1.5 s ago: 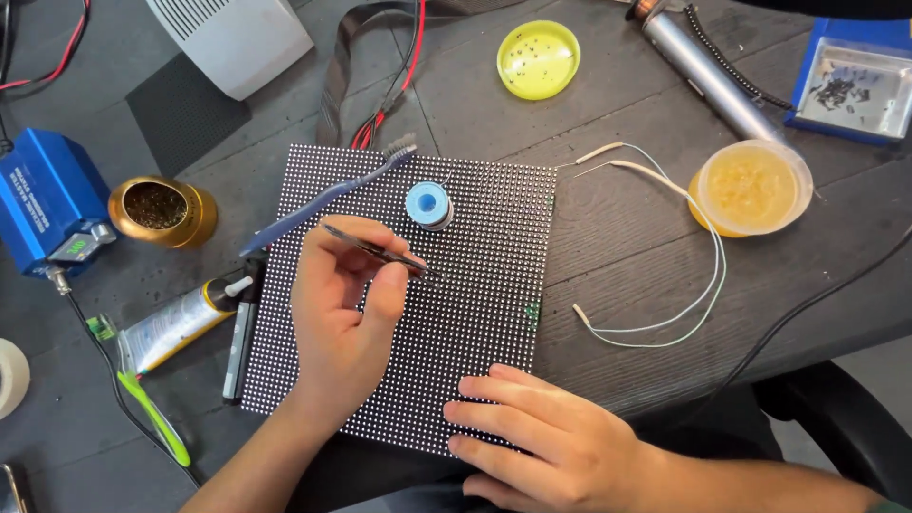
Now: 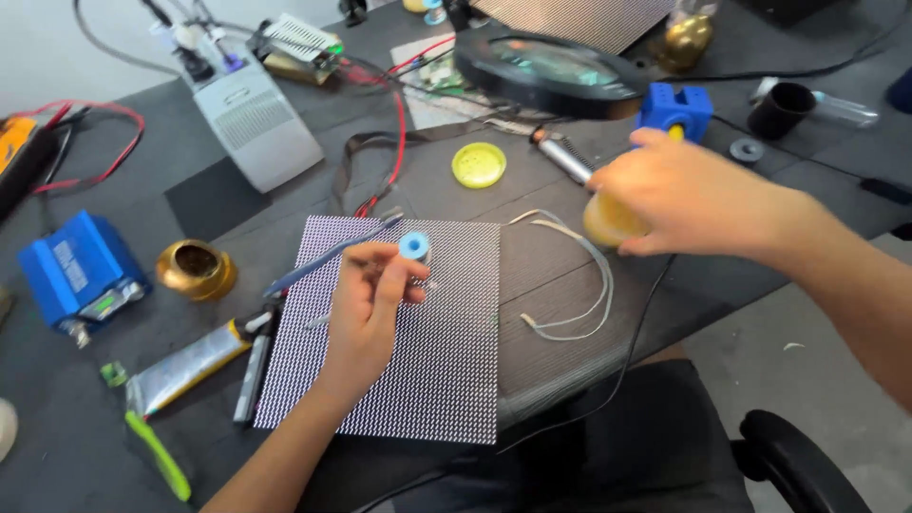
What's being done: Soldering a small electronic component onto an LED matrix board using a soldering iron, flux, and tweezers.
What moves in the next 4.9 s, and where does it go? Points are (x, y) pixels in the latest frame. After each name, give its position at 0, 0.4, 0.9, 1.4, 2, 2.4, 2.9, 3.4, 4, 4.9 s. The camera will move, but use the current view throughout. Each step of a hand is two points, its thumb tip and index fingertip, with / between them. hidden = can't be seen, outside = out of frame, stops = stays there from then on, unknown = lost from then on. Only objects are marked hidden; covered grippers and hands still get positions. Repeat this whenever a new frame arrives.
black tweezers: (396, 272) (409, 276) (456, 324) (453, 328) (451, 326) (450, 327) (424, 287) (448, 313) (449, 307) (454, 314)
round clear tub of amber flux: (616, 217) (531, 321) (505, 325) (501, 327) (500, 327) (498, 327) (510, 323) (550, 264) (550, 256) (550, 256)
left hand: (395, 266)/(398, 259) (420, 282)/(432, 270) (468, 330)/(471, 306) (464, 331)/(470, 307) (460, 329)/(469, 310) (463, 325)/(468, 308) (430, 292)/(424, 280) (465, 324)/(470, 305) (465, 313)/(472, 295) (469, 315)/(474, 299)
right hand: (624, 248)/(602, 194) (508, 356)/(519, 273) (485, 348)/(514, 285) (482, 349)/(508, 286) (481, 347)/(505, 285) (478, 347)/(506, 285) (489, 346)/(521, 281) (535, 286)/(561, 230) (504, 372)/(529, 380) (495, 386)/(539, 374)

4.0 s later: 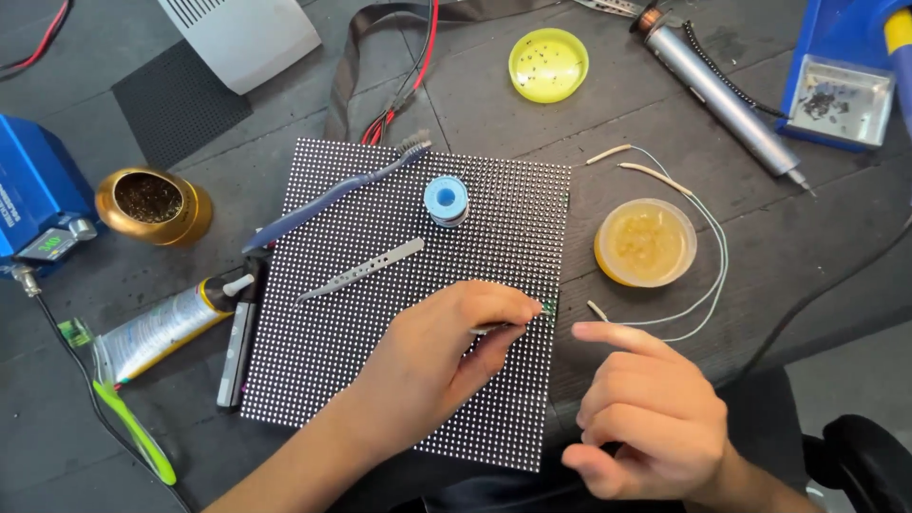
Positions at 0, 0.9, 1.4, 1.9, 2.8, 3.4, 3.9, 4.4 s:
black tweezers: (492, 328) (498, 338) (500, 341) (499, 343) (509, 341) (504, 337) (484, 316) (499, 353)
left hand: (514, 337)/(530, 316) (520, 338)/(531, 320) (521, 341)/(535, 326) (520, 339)/(533, 324) (520, 338)/(539, 324) (513, 334)/(534, 316) (505, 318)/(511, 295) (525, 343)/(539, 328)
right hand: (573, 457)/(602, 447) (554, 464)/(614, 429) (557, 458)/(611, 427) (558, 455)/(607, 425) (597, 447)/(595, 424) (590, 442)/(590, 424) (630, 435)/(620, 435) (655, 401)/(639, 429)

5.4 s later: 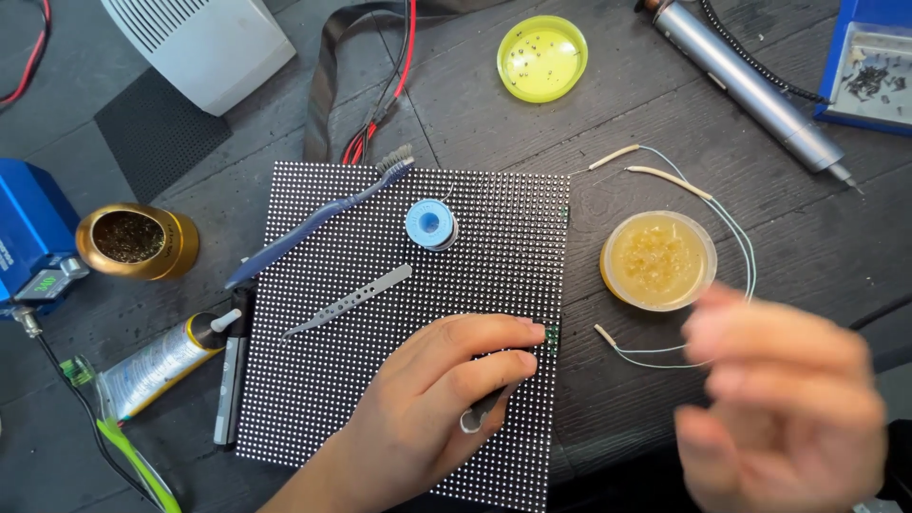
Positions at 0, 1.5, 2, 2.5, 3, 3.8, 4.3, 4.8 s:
black tweezers: (487, 403) (495, 448) (498, 445) (475, 453) (480, 423) (487, 415) (486, 404) (489, 383)
round clear tub of amber flux: (658, 261) (604, 351) (601, 353) (609, 341) (664, 271) (643, 260) stops
left hand: (513, 382)/(531, 367) (505, 436)/(533, 413) (497, 438)/(537, 413) (490, 436)/(520, 410) (497, 393)/(523, 375) (513, 394)/(532, 377) (510, 384)/(527, 366) (521, 374)/(523, 350)
right hand: (698, 425)/(747, 379) (589, 404)/(680, 360) (588, 409)/(673, 364) (585, 393)/(670, 343) (628, 317)/(703, 269) (618, 382)/(647, 346) (595, 383)/(608, 359) (585, 385)/(605, 364)

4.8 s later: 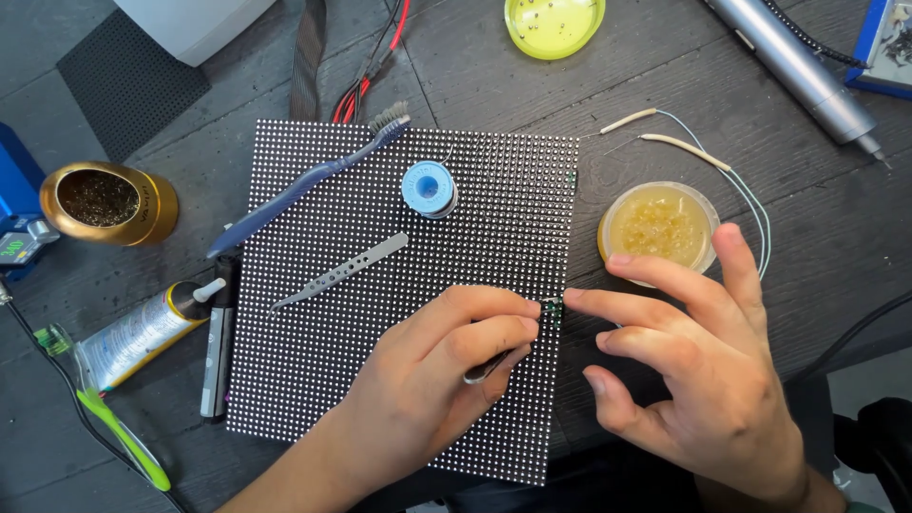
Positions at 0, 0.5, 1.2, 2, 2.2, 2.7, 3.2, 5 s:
black tweezers: (490, 363) (490, 349) (459, 333) (487, 386) (472, 376) (487, 356) stops
left hand: (524, 354)/(528, 330) (517, 347)/(527, 323) (486, 330)/(485, 310) (510, 375)/(530, 357) (508, 355)/(526, 347) (511, 347)/(529, 340) (509, 349)/(526, 341) (503, 347)/(524, 338)
right hand: (590, 366)/(612, 345) (588, 361)/(588, 350) (594, 389)/(604, 355) (642, 339)/(673, 319) (643, 338)/(672, 317) stops

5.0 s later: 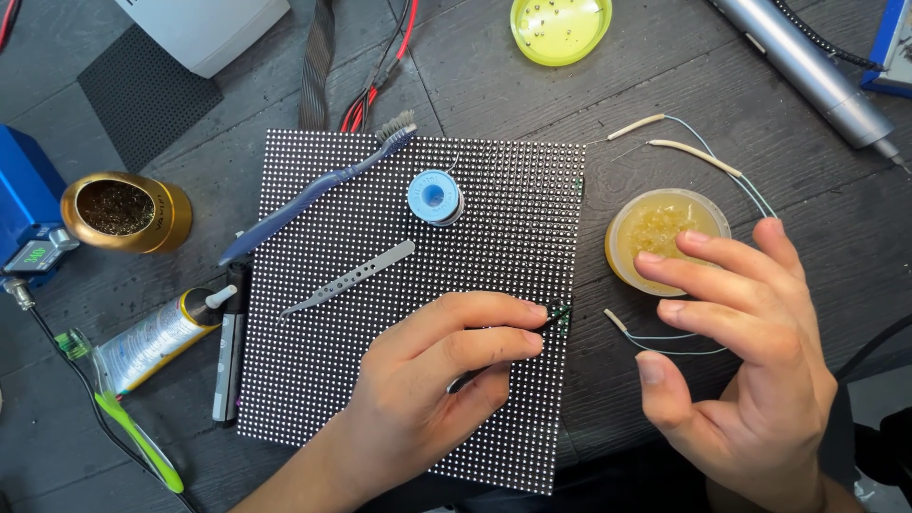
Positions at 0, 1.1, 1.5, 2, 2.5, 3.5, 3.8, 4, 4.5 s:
black tweezers: (497, 358) (497, 357) (495, 350) (501, 346) (503, 367) (488, 378) (500, 375) stops
round clear tub of amber flux: (667, 241) (667, 241) (667, 241) (666, 252) (645, 295) (671, 265) (675, 255) stops
left hand: (513, 353)/(533, 344) (511, 352)/(533, 343) (513, 349)/(525, 338) (522, 360)/(515, 337) (527, 374)/(526, 353) (516, 365)/(519, 361) (513, 367)/(528, 369) stops
right hand: (649, 346)/(681, 318) (653, 345)/(679, 320) (662, 321)/(696, 304) (631, 296)/(702, 223) (602, 335)/(705, 283) (629, 307)/(710, 238) (643, 298)/(704, 229) (644, 300)/(704, 232) (641, 300)/(698, 232)

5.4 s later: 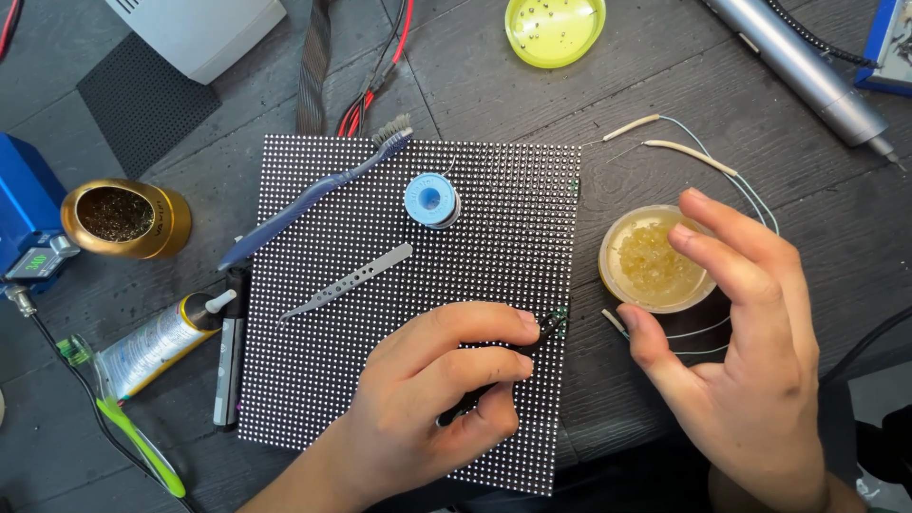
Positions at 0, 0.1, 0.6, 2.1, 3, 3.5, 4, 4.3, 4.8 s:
black tweezers: (493, 373) (493, 372) (494, 372) (485, 350) (489, 376) (493, 385) stops
round clear tub of amber flux: (657, 259) (656, 261) (634, 295) (640, 298) (665, 252) stops
left hand: (508, 367)/(520, 367) (512, 370)/(517, 363) (520, 380)/(517, 356) (509, 360)/(495, 336) (508, 370)/(518, 371) (508, 370)/(527, 370) (506, 371)/(526, 376) stops
right hand: (628, 302)/(681, 236) (627, 304)/(681, 238) (606, 341)/(670, 296) (613, 347)/(676, 309) (638, 295)/(681, 246) (634, 295)/(676, 244) stops

